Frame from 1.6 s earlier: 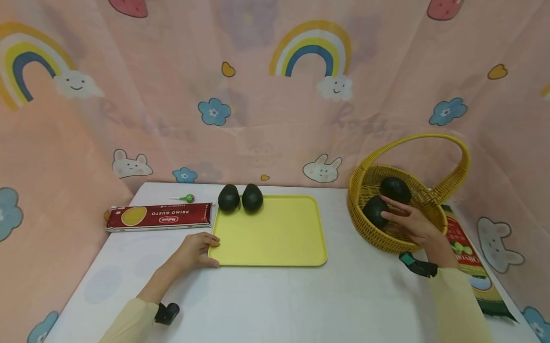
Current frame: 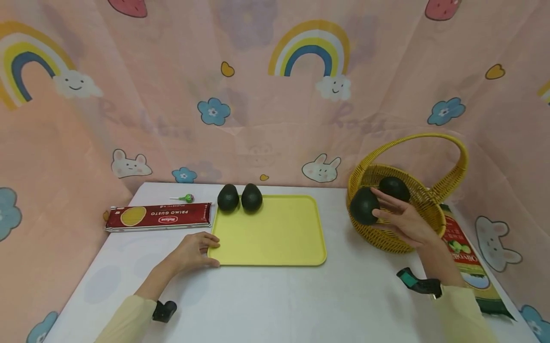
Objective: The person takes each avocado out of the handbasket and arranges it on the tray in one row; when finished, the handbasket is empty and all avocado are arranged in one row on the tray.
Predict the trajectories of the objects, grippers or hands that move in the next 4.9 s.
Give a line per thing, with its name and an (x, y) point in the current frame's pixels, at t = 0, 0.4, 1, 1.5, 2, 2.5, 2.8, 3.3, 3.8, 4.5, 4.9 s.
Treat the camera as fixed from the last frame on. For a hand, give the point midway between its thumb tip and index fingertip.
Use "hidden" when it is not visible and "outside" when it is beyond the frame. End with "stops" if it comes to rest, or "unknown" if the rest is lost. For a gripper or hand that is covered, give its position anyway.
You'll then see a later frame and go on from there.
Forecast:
dark green avocado: (364, 206) (344, 205) (313, 204) (295, 204) (286, 201) (278, 198) stops
right hand: (377, 200) (357, 199) (324, 198) (307, 198) (298, 194) (289, 192) (288, 192) (290, 192) (298, 193) (308, 192) (309, 195)

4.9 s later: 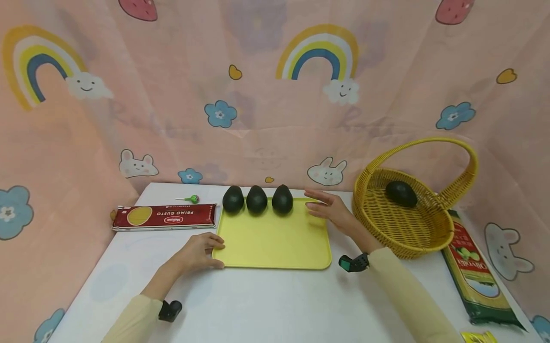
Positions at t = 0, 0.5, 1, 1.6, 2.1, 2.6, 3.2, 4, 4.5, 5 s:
dark green avocado: (401, 193) (401, 193) (401, 193) (401, 193) (400, 194) (382, 189) (371, 197) (373, 200) (375, 204) (377, 207)
right hand: (315, 198) (327, 204) (354, 210) (406, 196) (420, 195) (400, 182) (376, 192) (382, 195) (385, 199) (389, 202)

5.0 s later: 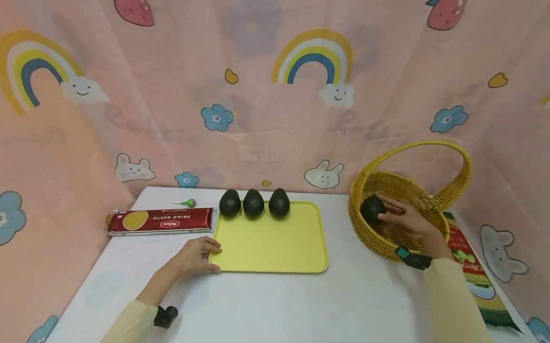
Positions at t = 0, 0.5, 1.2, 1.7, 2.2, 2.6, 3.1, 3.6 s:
dark green avocado: (373, 210) (375, 210) (366, 217) (334, 219) (313, 217) (310, 207) (306, 205) hidden
right hand: (385, 204) (387, 205) (379, 215) (346, 218) (324, 215) (320, 204) (314, 200) unknown

